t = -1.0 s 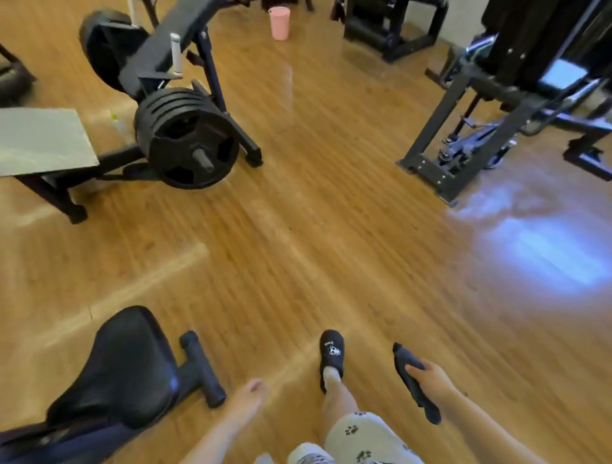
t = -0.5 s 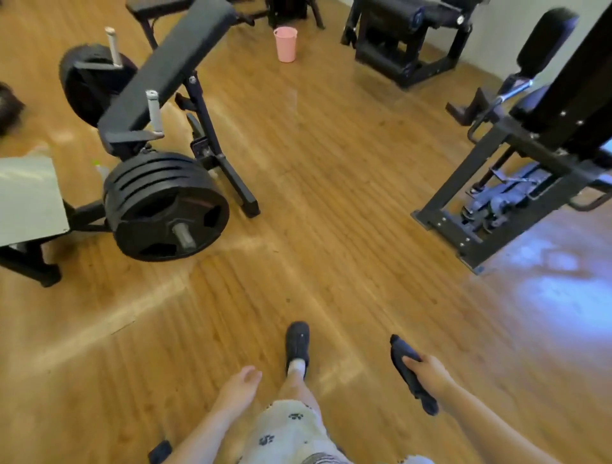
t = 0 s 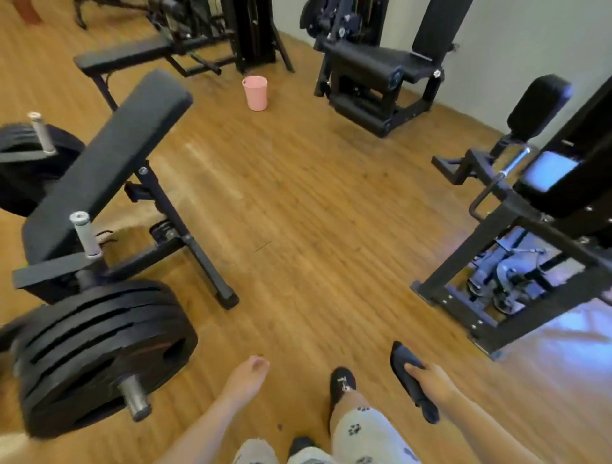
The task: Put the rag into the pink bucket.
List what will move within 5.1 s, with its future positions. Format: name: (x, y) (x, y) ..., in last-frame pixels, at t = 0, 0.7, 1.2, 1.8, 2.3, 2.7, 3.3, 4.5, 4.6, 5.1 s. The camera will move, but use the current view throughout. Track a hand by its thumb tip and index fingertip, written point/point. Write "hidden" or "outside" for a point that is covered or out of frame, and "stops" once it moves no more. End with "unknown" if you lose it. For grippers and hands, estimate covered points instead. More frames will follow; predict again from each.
dark gray rag: (411, 380) (353, 169) (323, 103) (294, 48) (261, 11) outside outside outside outside outside
left hand: (267, 361)/(266, 360) (267, 174)/(262, 181) (245, 99)/(250, 102) (241, 47)/(239, 55) (234, 2)/(234, 9) outside outside outside outside outside
right hand: (408, 366)/(408, 377) (351, 162)/(354, 170) (322, 97)/(325, 105) (290, 41)/(293, 48) (259, 8)/(259, 11) outside outside outside outside outside

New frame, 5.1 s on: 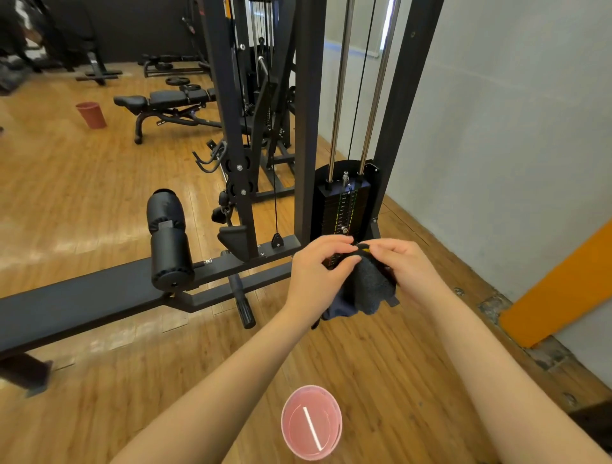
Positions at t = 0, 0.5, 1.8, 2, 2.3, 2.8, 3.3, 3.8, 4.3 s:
dark gray rag: (363, 284) (354, 301) (348, 268) (342, 273) (347, 269) (324, 305) (320, 371) (316, 386) (315, 392)
left hand: (354, 254)/(358, 244) (358, 267)/(363, 254) (320, 255)/(323, 250) (319, 249)/(326, 247) (326, 261)/(330, 251) (307, 291)/(309, 298) (309, 359)/(312, 357) (308, 380)/(302, 371) (310, 385)/(312, 373)
right hand: (367, 245)/(352, 245) (371, 258)/(362, 263) (375, 262)/(369, 253) (367, 275)/(360, 260) (375, 260)/(368, 251) (344, 308)/(342, 297) (329, 367)/(332, 358) (324, 385)/(329, 380) (323, 390)/(322, 385)

